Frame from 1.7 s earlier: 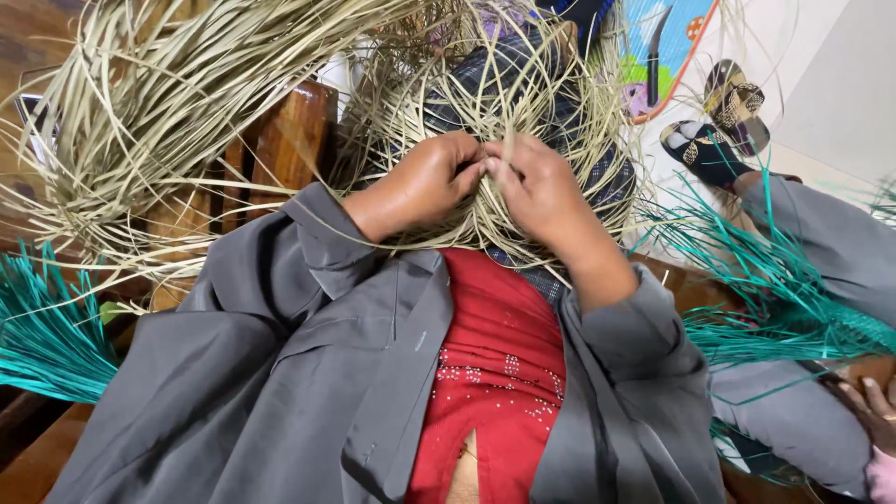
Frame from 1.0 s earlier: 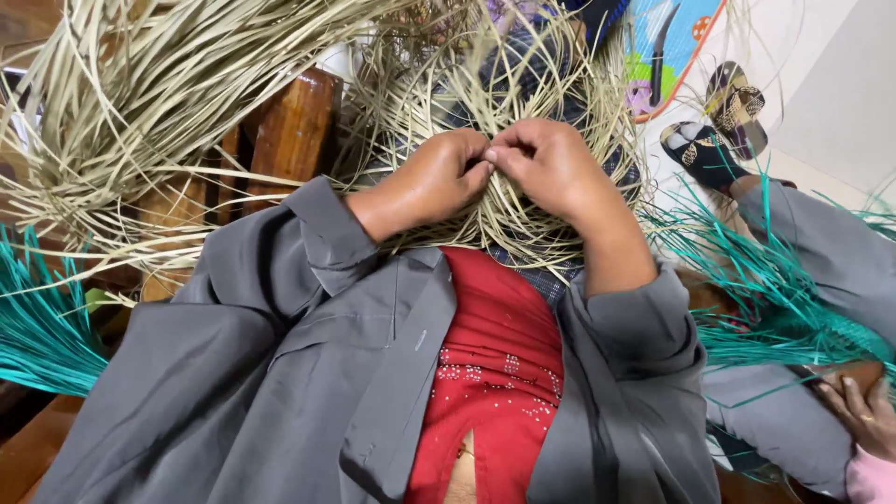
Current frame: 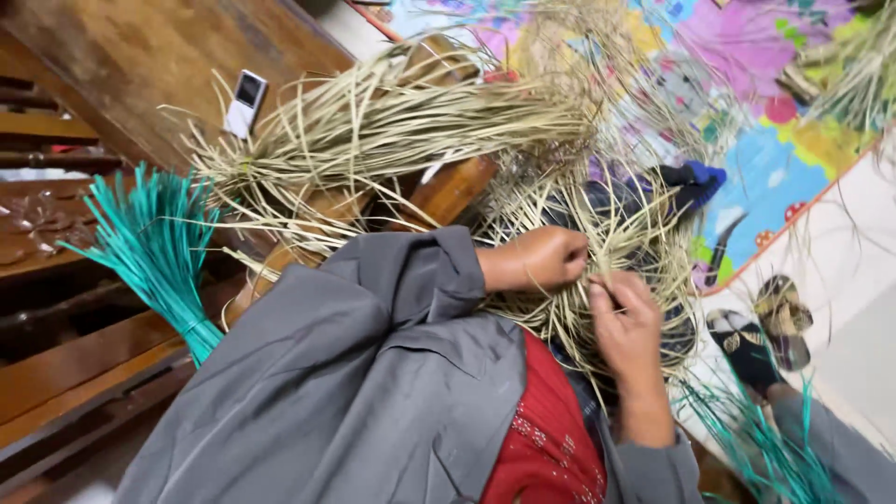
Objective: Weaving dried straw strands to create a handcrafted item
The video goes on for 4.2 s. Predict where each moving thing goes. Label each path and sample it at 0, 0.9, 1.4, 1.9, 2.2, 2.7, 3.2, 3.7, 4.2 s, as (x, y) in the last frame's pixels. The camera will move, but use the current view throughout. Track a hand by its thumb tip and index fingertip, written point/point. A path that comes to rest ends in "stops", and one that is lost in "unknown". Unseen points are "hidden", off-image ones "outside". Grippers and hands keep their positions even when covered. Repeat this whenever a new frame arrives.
partly woven straw piece: (601, 258) (601, 268) (612, 262) (600, 274) (599, 270) (595, 269) (584, 268) (588, 263) (569, 262)
left hand: (584, 268)/(576, 264) (577, 272)/(575, 275) (582, 271)/(572, 272) (569, 275)/(562, 280) (570, 269)/(565, 274) (615, 169)/(601, 182) (443, 118)/(442, 109) (485, 154)/(480, 153) (555, 267)/(554, 257)
right hand: (596, 285)/(590, 281) (581, 292)/(581, 289) (594, 284)/(593, 279) outside (598, 300)/(627, 280) (575, 297)/(579, 294) (599, 283)/(603, 275) (617, 268)/(626, 250) (616, 287)/(615, 276)

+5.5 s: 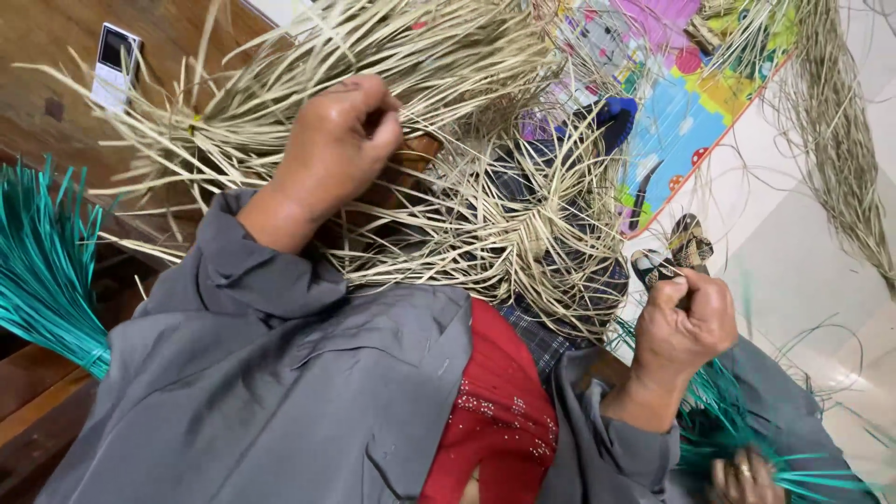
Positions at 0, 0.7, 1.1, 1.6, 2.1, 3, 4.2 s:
single long straw strand: (532, 199) (493, 206) (537, 226) (551, 226) (671, 171) (529, 233) (588, 231)
left hand: (386, 120)/(388, 118) (271, 105)/(272, 104) (279, 105)/(281, 108) (303, 127)/(299, 129) (313, 143)/(309, 106) (475, 125)/(471, 130) (455, 130)/(449, 140)
right hand: (681, 285)/(682, 276) (692, 301)/(691, 290) (776, 346)/(773, 332) (783, 331)/(776, 324) (768, 331)/(761, 312) (589, 313)/(584, 313) (727, 310)/(780, 285)

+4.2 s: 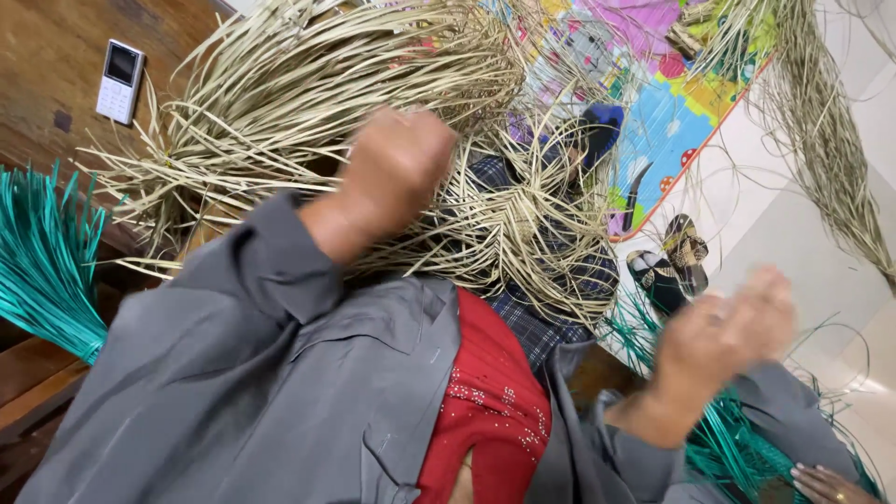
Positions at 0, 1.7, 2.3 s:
single long straw strand: (574, 224) (348, 306) (341, 226)
left hand: (441, 135)/(435, 143) (291, 15)/(291, 15) (614, 225)/(621, 224)
right hand: (718, 295)/(767, 266) (777, 301)/(779, 286) (629, 228)/(627, 206)

